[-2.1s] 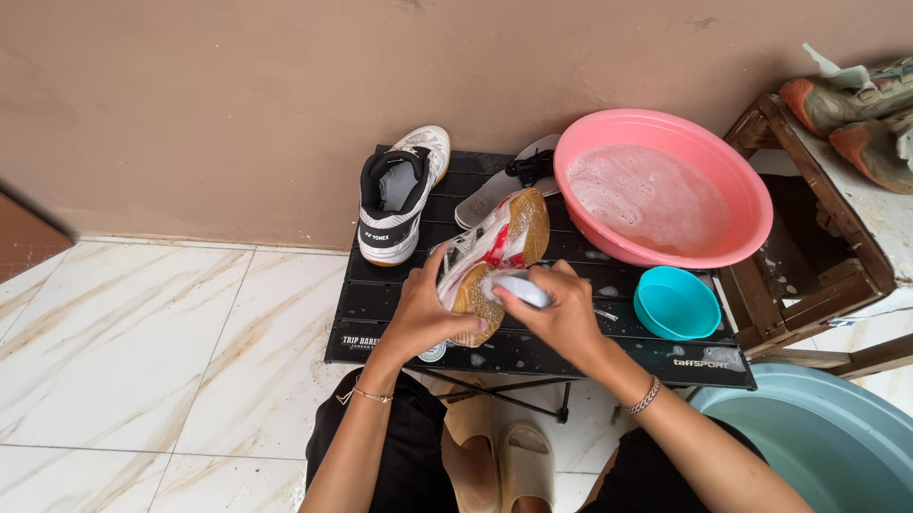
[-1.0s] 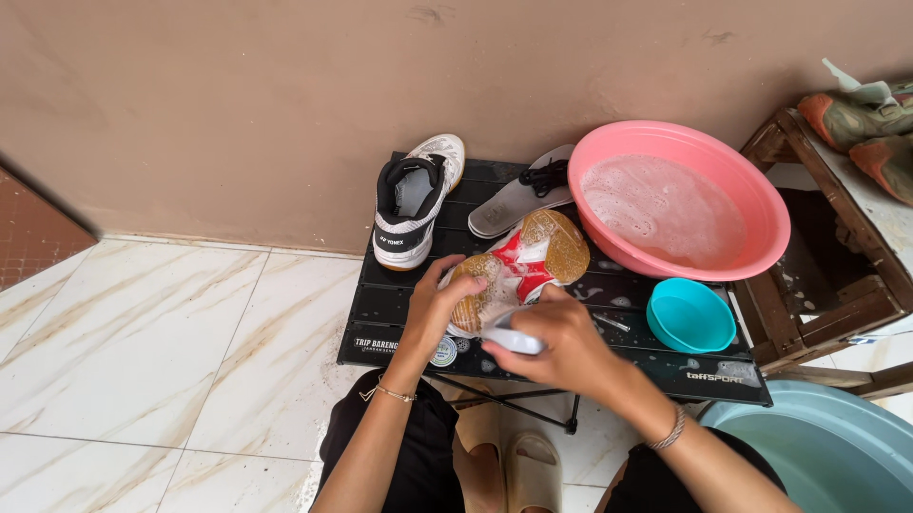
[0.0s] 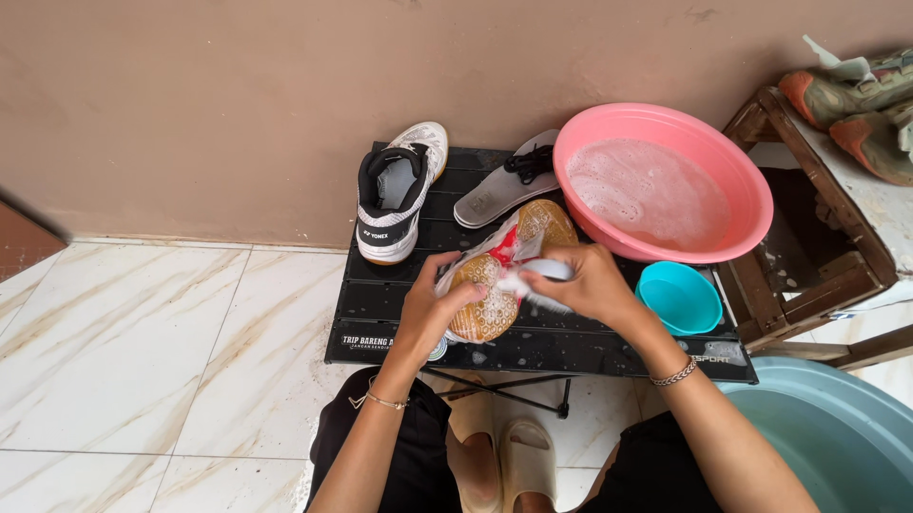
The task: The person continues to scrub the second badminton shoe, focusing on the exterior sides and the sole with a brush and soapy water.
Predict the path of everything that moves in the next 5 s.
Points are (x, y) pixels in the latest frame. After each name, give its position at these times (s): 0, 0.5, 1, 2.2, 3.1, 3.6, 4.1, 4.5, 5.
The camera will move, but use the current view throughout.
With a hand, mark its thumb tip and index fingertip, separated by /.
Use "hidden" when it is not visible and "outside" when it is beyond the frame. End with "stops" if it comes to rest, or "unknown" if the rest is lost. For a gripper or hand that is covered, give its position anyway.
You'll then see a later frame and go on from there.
small white scrub brush: (544, 274) (542, 288) (557, 258) (550, 243) (571, 253) (586, 237) (565, 264) (660, 205) (626, 213)
left hand: (496, 291)/(469, 255) (495, 299)/(467, 255) (497, 308)/(471, 257) (496, 312)/(472, 263) (500, 320)/(476, 261) (495, 309)/(468, 258) (484, 296)/(458, 257) (469, 311)/(462, 260) (504, 313)/(477, 252)
right hand: (524, 279)/(555, 283) (514, 292)/(549, 305) (535, 263)/(558, 265) (523, 250)/(542, 254) (547, 257)/(567, 267) (570, 236)/(586, 242) (546, 255)/(560, 259) (645, 203)/(671, 197) (606, 216)/(618, 205)

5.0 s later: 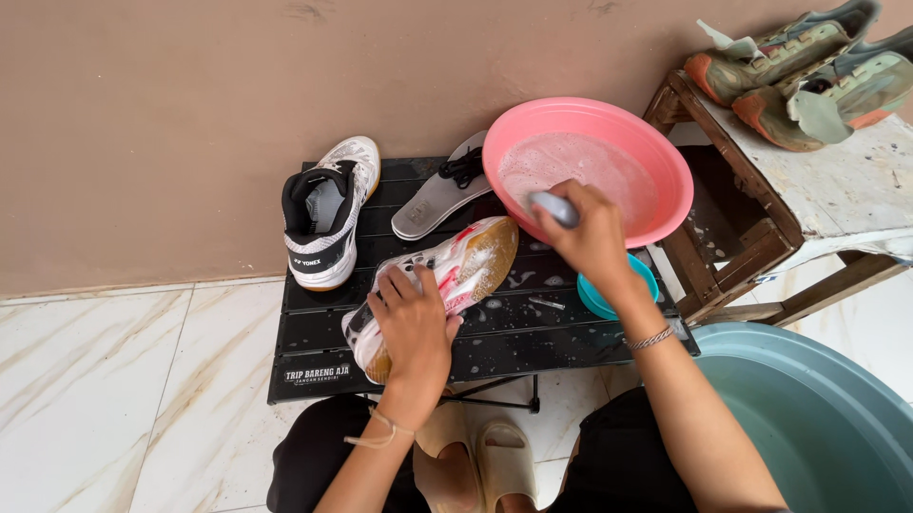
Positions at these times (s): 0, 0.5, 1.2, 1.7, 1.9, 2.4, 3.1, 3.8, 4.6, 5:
white and red badminton shoe with gum sole: (435, 294) (422, 284) (415, 288) (425, 301) stops
small white scrub brush: (553, 209) (488, 243) (518, 235) (497, 266) (483, 271) (519, 245) (487, 289) (509, 266) (506, 272) (497, 279)
left hand: (453, 323)/(414, 267) (446, 312)/(430, 243) (424, 322)/(410, 250) (433, 329)/(436, 257) stops
right hand: (535, 215)/(545, 202) (477, 242)/(492, 236) (500, 236)/(519, 234) (486, 273)/(496, 259) (467, 275)/(479, 265) (504, 240)/(521, 241) (484, 304)/(465, 294) (495, 285)/(489, 280) (499, 279)/(506, 275) (485, 294)/(488, 285)

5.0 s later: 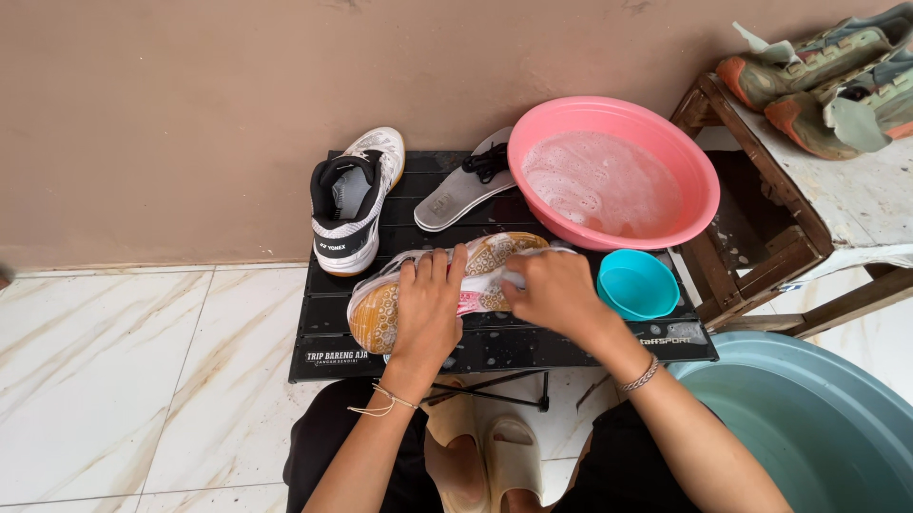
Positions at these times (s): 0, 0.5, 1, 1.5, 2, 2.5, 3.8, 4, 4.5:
white and red badminton shoe with gum sole: (448, 291) (449, 291) (448, 290) (447, 288) (447, 288) (447, 288) (448, 283) (445, 276) (445, 271)
small white scrub brush: (519, 272) (493, 294) (522, 296) (527, 272) (519, 285) (529, 295) (518, 293) (525, 286) (513, 290)
left hand: (453, 322)/(459, 247) (452, 321)/(458, 248) (453, 321)/(459, 248) (454, 318)/(460, 245) (453, 318)/(460, 245) (453, 319)/(459, 246) (448, 313)/(458, 239) (446, 306)/(456, 229) (450, 298)/(457, 216)
right hand: (506, 287)/(510, 278) (481, 317)/(492, 315) (516, 307)/(515, 302) (518, 281)/(531, 280) (511, 298)/(516, 293) (526, 302)/(526, 300) (511, 308)/(510, 304) (521, 295)/(528, 287) (506, 307)/(521, 312)

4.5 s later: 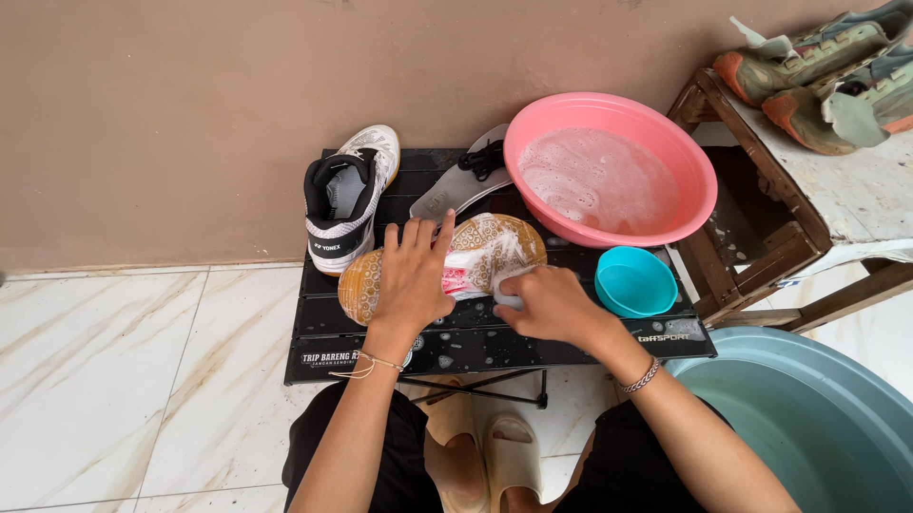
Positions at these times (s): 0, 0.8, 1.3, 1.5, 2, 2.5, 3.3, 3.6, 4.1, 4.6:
white and red badminton shoe with gum sole: (441, 271) (443, 272) (418, 256) (426, 268) (424, 270) (416, 284) stops
small white scrub brush: (509, 289) (524, 284) (545, 306) (542, 311) (549, 292) (576, 257) (531, 313) stops
left hand: (446, 299)/(452, 216) (451, 309)/(451, 225) (439, 297)/(399, 215) (451, 314)/(414, 226) (445, 314)/(411, 229) (424, 326)/(404, 235) (424, 313)/(408, 226) stops
right hand: (503, 307)/(518, 312) (512, 290)/(520, 284) (543, 275)/(552, 250) (543, 280)/(537, 274) (539, 304)/(547, 294) (559, 266)/(584, 254) (570, 291)/(572, 291) (559, 298)/(564, 300) (556, 281)/(545, 279) (551, 281)/(542, 281)

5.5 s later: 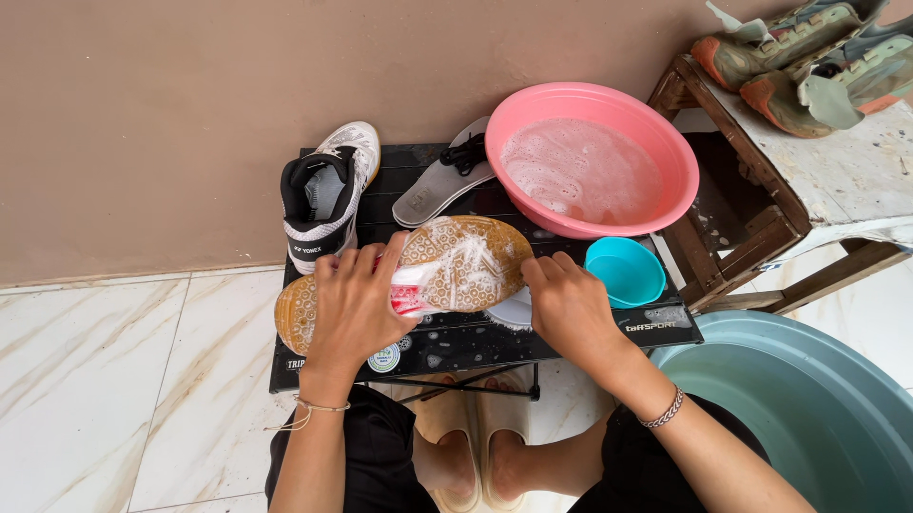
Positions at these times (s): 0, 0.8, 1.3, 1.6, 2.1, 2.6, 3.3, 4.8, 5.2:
thin metal pick: hidden (543, 266) (551, 264) (548, 264) (543, 261) (537, 258) (557, 253) (537, 245) (553, 235)
right hand: (538, 280)/(531, 282) (529, 257)/(523, 269) (536, 258)/(532, 264) (532, 262)/(528, 267) (533, 272)/(534, 281) (541, 260)/(532, 258) (555, 259)/(545, 251) (543, 250)/(541, 251) (557, 240)/(555, 240)

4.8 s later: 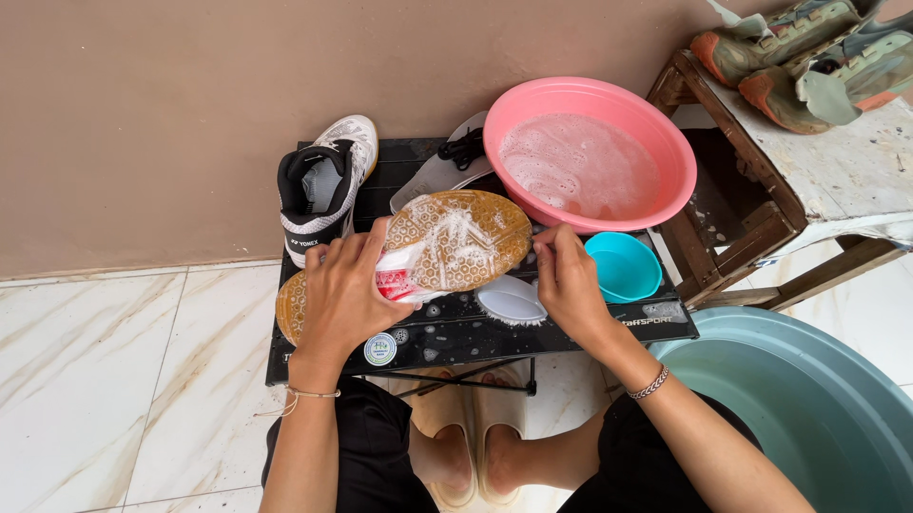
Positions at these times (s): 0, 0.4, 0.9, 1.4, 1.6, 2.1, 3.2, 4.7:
white and red badminton shoe with gum sole: (404, 265) (414, 273) (397, 268) (393, 267) (396, 268) (391, 266) (434, 283) (435, 264)
small white scrub brush: (512, 301) (512, 301) (512, 301) (512, 301) (512, 301) (494, 304) (487, 258) (566, 182)
thin metal pick: (534, 239) (551, 229) (539, 269) (552, 261) hidden hidden hidden (565, 274)
left hand: (409, 301)/(386, 220) (414, 310)/(401, 226) (406, 302)/(383, 221) (403, 291)/(388, 218) (405, 293)/(394, 219) (399, 289)/(386, 218) (444, 299)/(441, 232) (443, 297)/(447, 219)
right hand: (540, 244)/(537, 245) (554, 234)/(552, 234) (540, 272)/(522, 266) (558, 265)/(558, 259) (561, 268)/(560, 255) (495, 306)/(497, 288) (476, 272)/(505, 258) (554, 187)/(574, 174)

